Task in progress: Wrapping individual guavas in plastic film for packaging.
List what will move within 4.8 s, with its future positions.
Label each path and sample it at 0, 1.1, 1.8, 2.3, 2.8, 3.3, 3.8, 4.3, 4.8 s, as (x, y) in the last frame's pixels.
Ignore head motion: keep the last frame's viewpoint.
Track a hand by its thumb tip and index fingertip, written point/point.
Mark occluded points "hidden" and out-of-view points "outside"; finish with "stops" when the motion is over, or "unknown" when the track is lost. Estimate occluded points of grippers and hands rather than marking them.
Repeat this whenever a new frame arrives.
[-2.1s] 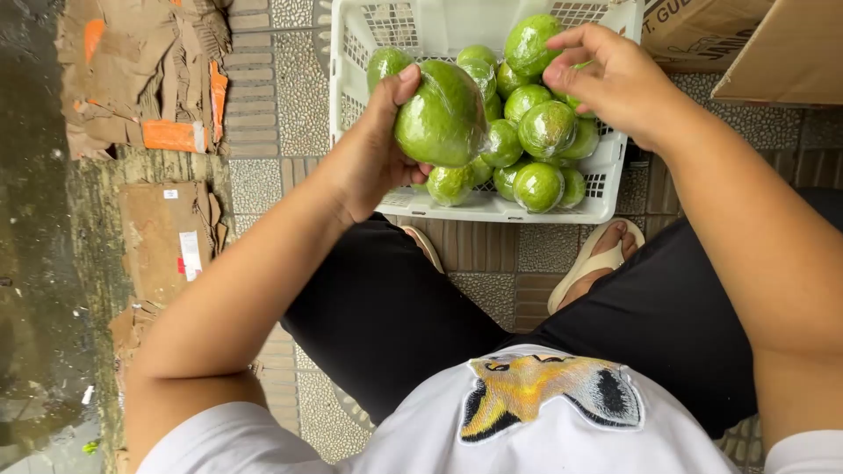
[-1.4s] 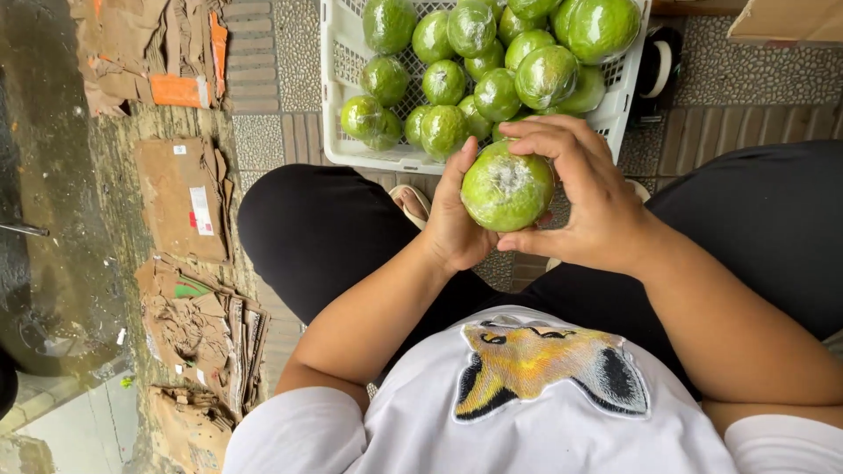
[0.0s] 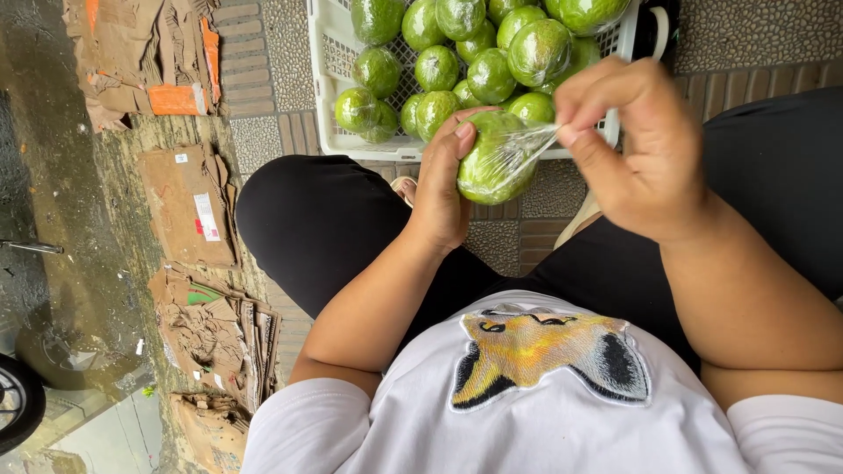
plastic-wrapped green guava: (495, 158) (497, 146) (503, 146) (492, 142) (500, 147) (494, 146) (487, 139) (505, 155) (527, 186)
left hand: (470, 132)/(495, 115) (474, 122)/(481, 113) (476, 125)/(491, 109) (448, 118)/(464, 110) (471, 129)/(484, 110) (465, 136)/(477, 108) (441, 126)/(457, 108) (467, 125)/(502, 126) (555, 206)/(566, 147)
right hand: (566, 122)/(584, 126) (537, 135)/(548, 143) (534, 130)/(537, 152) (580, 103)/(582, 109) (552, 123)/(562, 126) (564, 116)/(560, 105) (632, 79)/(626, 97) (511, 134)/(525, 139) (511, 167)/(527, 181)

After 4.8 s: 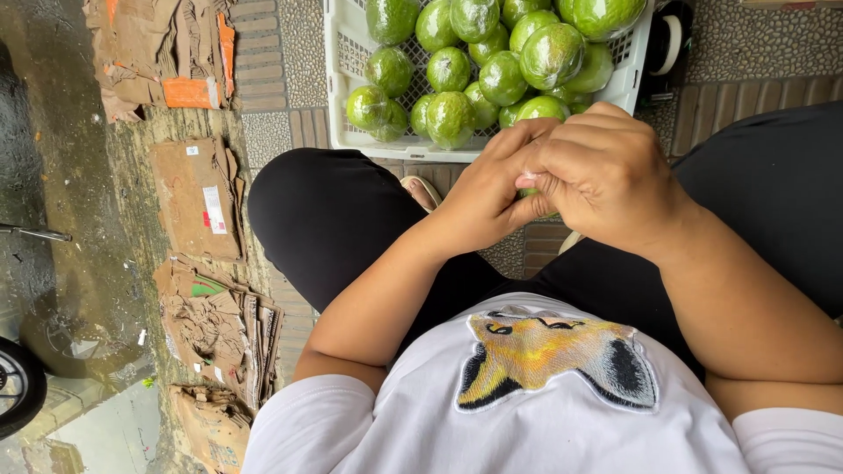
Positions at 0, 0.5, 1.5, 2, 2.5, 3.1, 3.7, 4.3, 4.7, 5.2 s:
plastic-wrapped green guava: (533, 182) (501, 142) (522, 154) (517, 158) (521, 154) (519, 157) (519, 133) (525, 142) (538, 143) (535, 144)
left hand: (561, 203)/(573, 144) (463, 105)/(494, 91) (477, 135)/(477, 129) (482, 147)/(492, 140) (492, 144)/(490, 136) (485, 145)/(497, 117) (478, 121)/(529, 109) (495, 127)/(540, 109) (515, 124)/(547, 108) (513, 127)/(545, 109)
right hand: (519, 162)/(534, 176) (482, 212)/(488, 108) (538, 159)/(517, 115) (548, 143)/(510, 129) (543, 138)/(521, 110) (535, 193)/(522, 108) (716, 88)/(710, 62) (659, 77)/(651, 89) (668, 97)/(664, 96) (663, 112)/(659, 108)

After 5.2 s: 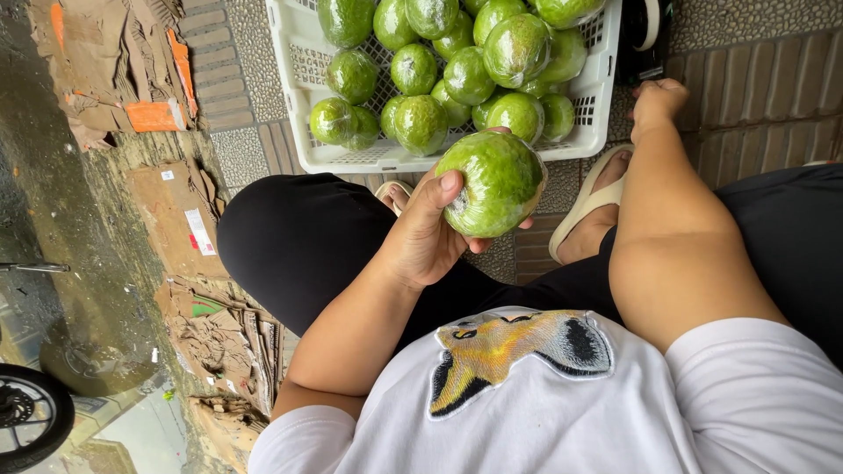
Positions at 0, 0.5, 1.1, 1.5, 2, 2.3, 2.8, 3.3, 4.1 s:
plastic-wrapped green guava: (490, 183) (455, 154) (410, 173) (393, 186) (395, 178) (393, 179) (448, 198) (433, 197) (444, 199)
left hand: (458, 177)/(502, 136) (431, 156)/(447, 117) (406, 183)/(396, 121) (376, 198)/(384, 132) (409, 193)/(370, 134) (407, 200)/(351, 139) (403, 269)/(378, 143) (397, 178)/(451, 146) (418, 176)/(442, 155)
right hand: (647, 91)/(643, 88) outside (423, 233)/(419, 166) (419, 214)/(427, 181) (429, 198)/(443, 180) (423, 187)/(456, 166) (463, 239)/(472, 126) (463, 205)/(463, 178) (481, 203)/(482, 171)

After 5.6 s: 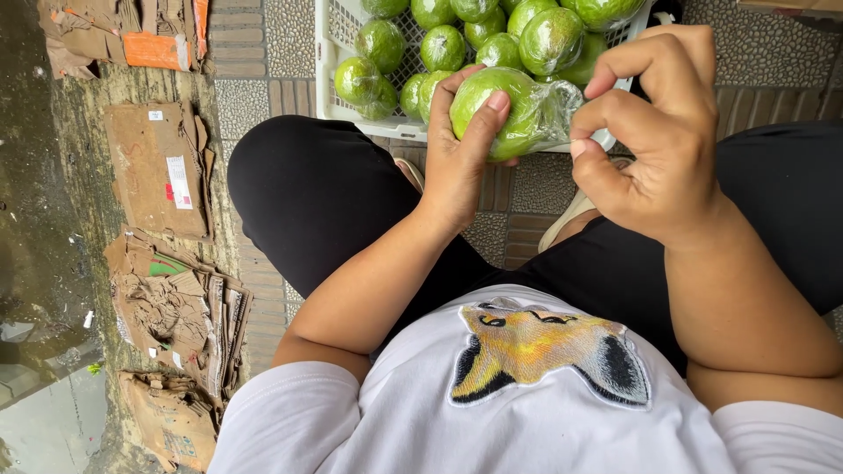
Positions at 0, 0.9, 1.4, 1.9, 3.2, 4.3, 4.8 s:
plastic-wrapped green guava: (499, 113) (520, 130) (540, 146) (541, 160) (554, 153) (560, 131) (566, 136)
left hand: (499, 103)/(483, 76) (501, 104)/(511, 99) (492, 99)/(534, 103) (564, 175)/(570, 110) (516, 123)/(516, 112) (510, 116)/(516, 109) (511, 123)/(561, 76)
right hand: (588, 127)/(583, 139) (603, 159)/(647, 87) (560, 114)/(566, 125) (546, 127)/(530, 134) (574, 87)/(534, 108) (578, 125)/(552, 88) (586, 127)/(568, 91)

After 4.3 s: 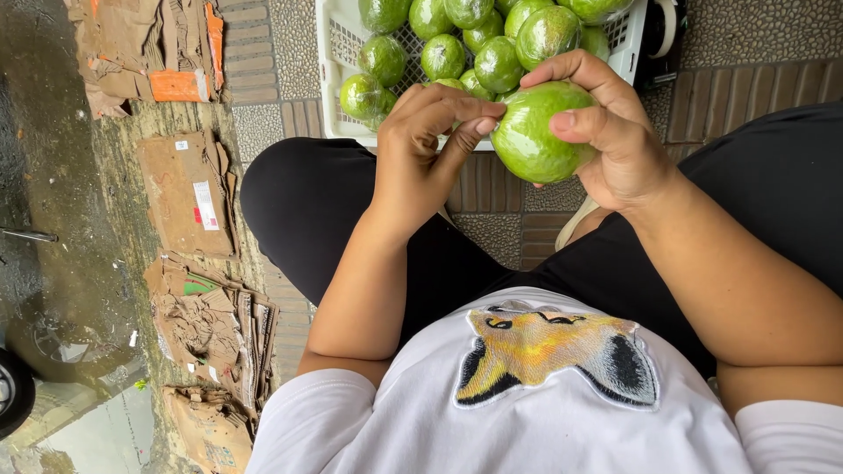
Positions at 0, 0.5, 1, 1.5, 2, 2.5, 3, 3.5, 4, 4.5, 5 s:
plastic-wrapped green guava: (544, 132) (550, 136) (547, 136) (528, 147) (530, 139) (531, 134) (502, 79) (446, 103) (410, 124) (398, 123) (437, 172)
left hand: (492, 121)/(499, 113) (492, 128)/(547, 77) (494, 108)/(569, 112) (478, 118)/(542, 101) (485, 111)/(546, 98) (485, 105)/(548, 98) (459, 70)/(485, 43) (417, 103)/(433, 61) (382, 132)/(394, 74) (413, 127)/(376, 82) (443, 236)/(398, 153)
right hand: (561, 124)/(535, 89) (561, 127)/(545, 93) (733, 48)/(702, 63) (656, 68)/(654, 73) (652, 69)/(643, 75) (646, 103)/(654, 112) (652, 39)/(649, 36) (455, 122)/(471, 54) (435, 138)/(452, 98) (433, 130)/(443, 101) (489, 213)/(534, 162)

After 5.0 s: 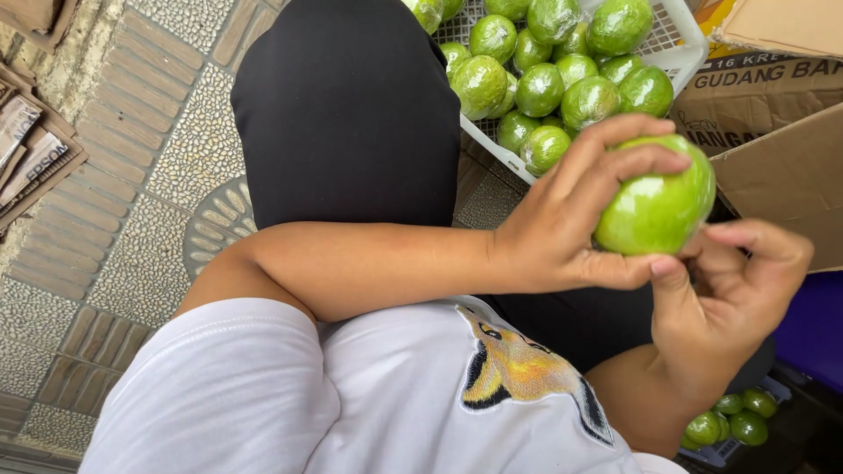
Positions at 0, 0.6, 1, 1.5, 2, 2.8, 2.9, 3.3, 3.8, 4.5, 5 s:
plastic-wrapped green guava: (655, 195) (661, 232) (642, 225) (642, 151) (627, 194) (593, 174) (607, 155) outside (574, 4) (594, 20) (594, 20)
plastic-wrapped green guava: (553, 17) (553, 17) (553, 17) (553, 17) (556, 2) (774, 175) (797, 203) (812, 184) (791, 163) (632, 139) (602, 140)
left hand: (662, 264)/(674, 161) (649, 247)/(701, 255) (647, 251)/(668, 264) (652, 176)/(698, 159) (650, 161)/(651, 157) (619, 130)/(606, 134) (656, 100)/(632, 116) (563, 34)/outside (543, 21)/(574, 4) (653, 71)/(676, 109) (610, 96)/(607, 116)
right hand: (665, 257)/(730, 242) (676, 223)/(679, 219) (659, 178)/(629, 181) (651, 95)/(606, 115) (537, 43)/outside outside/(791, 129) outside/(802, 159) outside/(842, 152) outside (701, 201)/(804, 123) (721, 175)/(707, 183)

